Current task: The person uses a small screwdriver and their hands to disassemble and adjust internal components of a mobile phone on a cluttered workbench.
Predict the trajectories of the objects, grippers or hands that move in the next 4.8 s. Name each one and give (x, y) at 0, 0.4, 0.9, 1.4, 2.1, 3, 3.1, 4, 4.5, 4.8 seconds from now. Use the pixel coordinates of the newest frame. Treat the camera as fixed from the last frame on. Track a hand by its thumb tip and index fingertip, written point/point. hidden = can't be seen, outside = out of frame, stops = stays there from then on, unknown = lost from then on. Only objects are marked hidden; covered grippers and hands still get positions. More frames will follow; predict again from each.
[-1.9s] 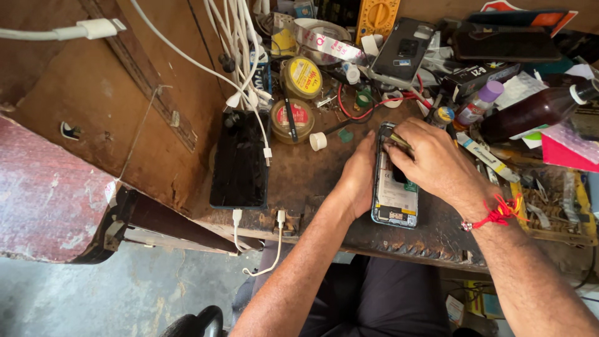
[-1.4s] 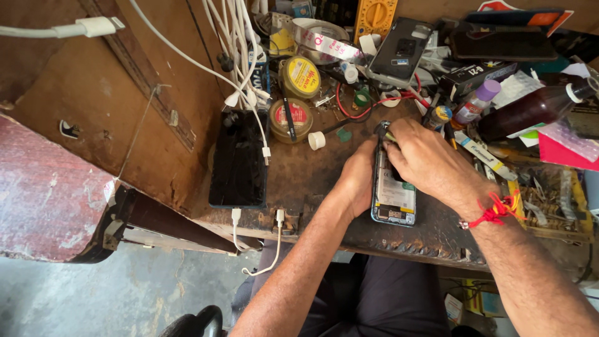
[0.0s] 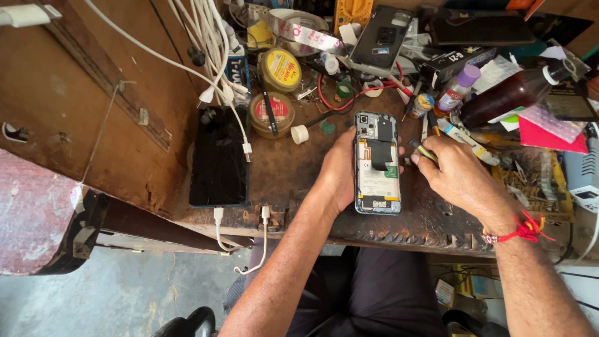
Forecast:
small green-gold screwdriver: (428, 154) (434, 137) (462, 103) (452, 104) (439, 106) (432, 109) (433, 109) (435, 97) (434, 103) (431, 103)
left hand: (356, 125)/(392, 133) (353, 123)/(397, 132) (352, 120)/(398, 131) (353, 120)/(399, 131) (351, 121)/(393, 127) (350, 122)/(388, 123) (350, 123)/(386, 120) (353, 122)/(388, 117) stops
right hand: (417, 158)/(423, 151) (427, 152)/(421, 140) (457, 101)/(474, 102) (446, 102)/(490, 80) (420, 107)/(458, 79) (429, 111)/(455, 76) (431, 111)/(454, 76) (426, 105)/(459, 66) (435, 92)/(453, 64) (431, 93)/(449, 63)

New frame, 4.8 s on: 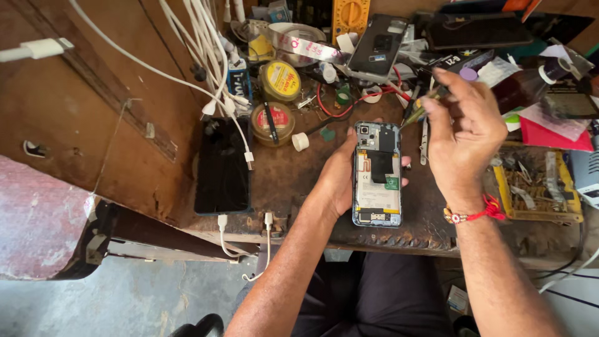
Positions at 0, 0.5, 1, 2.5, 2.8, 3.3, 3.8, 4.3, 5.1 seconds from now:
small green-gold screwdriver: (423, 107) (423, 104) (430, 106) (438, 123) (423, 130) (415, 128) (415, 124) (429, 154) (433, 153)
right hand: (423, 97)/(438, 68) (427, 109)/(443, 76) (435, 109)/(460, 67) (413, 128)/(427, 127) (408, 134)/(413, 126) (408, 133)/(413, 125) (409, 136)/(413, 132) (417, 162)/(426, 156) (417, 159)/(422, 155)

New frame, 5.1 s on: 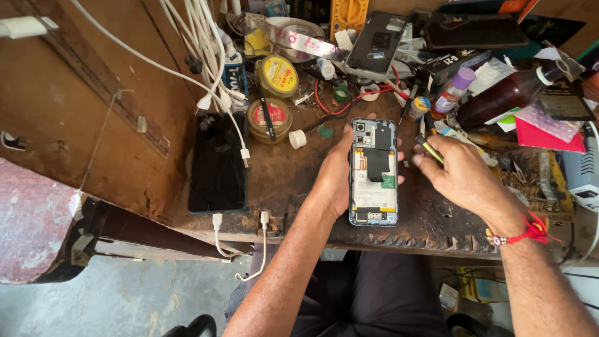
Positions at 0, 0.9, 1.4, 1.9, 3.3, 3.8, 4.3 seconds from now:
small green-gold screwdriver: (433, 153) (458, 95) (423, 91) (420, 96) (403, 98) (403, 93) (400, 98)
left hand: (346, 126)/(376, 115) (353, 123)/(386, 115) (356, 123)/(393, 125) (356, 125)/(389, 119) (354, 127)/(395, 136) stops
right hand: (417, 158)/(422, 154) (456, 90)/(473, 75) (412, 94)/(451, 60) (409, 99)/(447, 68) (401, 91)/(417, 53) (406, 96)/(425, 55) (406, 82)/(417, 55)

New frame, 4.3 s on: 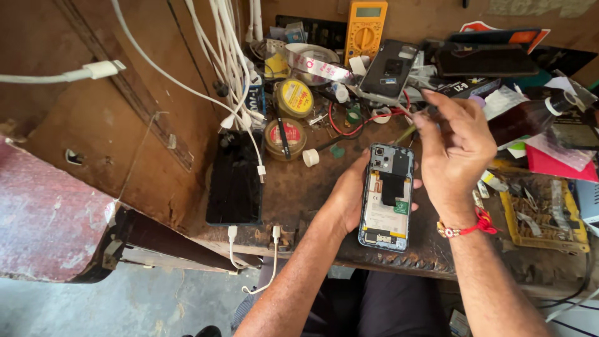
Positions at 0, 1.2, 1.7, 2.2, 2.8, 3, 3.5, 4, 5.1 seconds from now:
small green-gold screwdriver: (412, 127) (427, 144) (409, 147) (405, 146) (395, 140) (399, 140) (450, 156) (440, 174) (450, 156)
left hand: (365, 149)/(406, 159) (368, 150)/(402, 150) (369, 151)/(404, 161) (369, 151)/(405, 160) (370, 149)/(402, 162) (371, 150)/(401, 161) (362, 146)/(394, 138) stops
right hand: (417, 113)/(427, 90) (401, 147)/(412, 133) (398, 152)/(402, 145) (396, 153)/(398, 141) (398, 152)/(408, 146) (400, 151)/(411, 144) (438, 163)/(445, 166) (431, 179)/(436, 176) (443, 164)/(444, 148)

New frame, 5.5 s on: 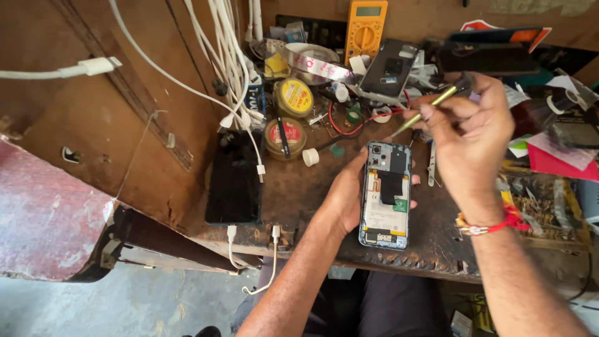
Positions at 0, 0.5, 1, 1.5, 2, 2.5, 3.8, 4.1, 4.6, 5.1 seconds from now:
small green-gold screwdriver: (428, 109) (408, 119) (402, 122) (396, 124) (397, 122) (396, 120) (400, 117) (401, 117) (407, 117) (405, 113)
left hand: (363, 146)/(394, 138) (364, 150)/(398, 157) (364, 149)/(401, 157) (364, 151)/(400, 163) (362, 151)/(396, 162) (361, 149)/(400, 152) (364, 151)/(394, 144) stops
right hand: (428, 103)/(453, 79) (401, 121)/(430, 91) (393, 124)/(421, 92) (393, 129)/(405, 92) (394, 130)/(410, 92) (390, 126)/(409, 82) (405, 121)/(418, 83) (393, 114)/(413, 80) (410, 121)/(430, 81) (395, 115)/(421, 66)

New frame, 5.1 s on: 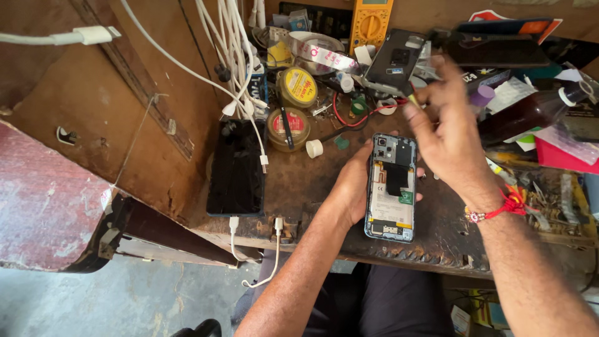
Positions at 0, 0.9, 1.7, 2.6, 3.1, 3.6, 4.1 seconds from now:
small green-gold screwdriver: (415, 101) (397, 128) (387, 127) (410, 125) (448, 164) (441, 166) (441, 163)
left hand: (368, 141)/(400, 135) (371, 140)/(405, 148) (371, 139)/(402, 150) (372, 139)/(403, 148) (368, 141)/(397, 133) stops
right hand: (404, 103)/(433, 52) (390, 136)/(387, 120) (390, 137)/(392, 121) (397, 132)/(402, 130) (435, 171)/(444, 163) (432, 170)/(435, 164) (424, 171)/(432, 160)

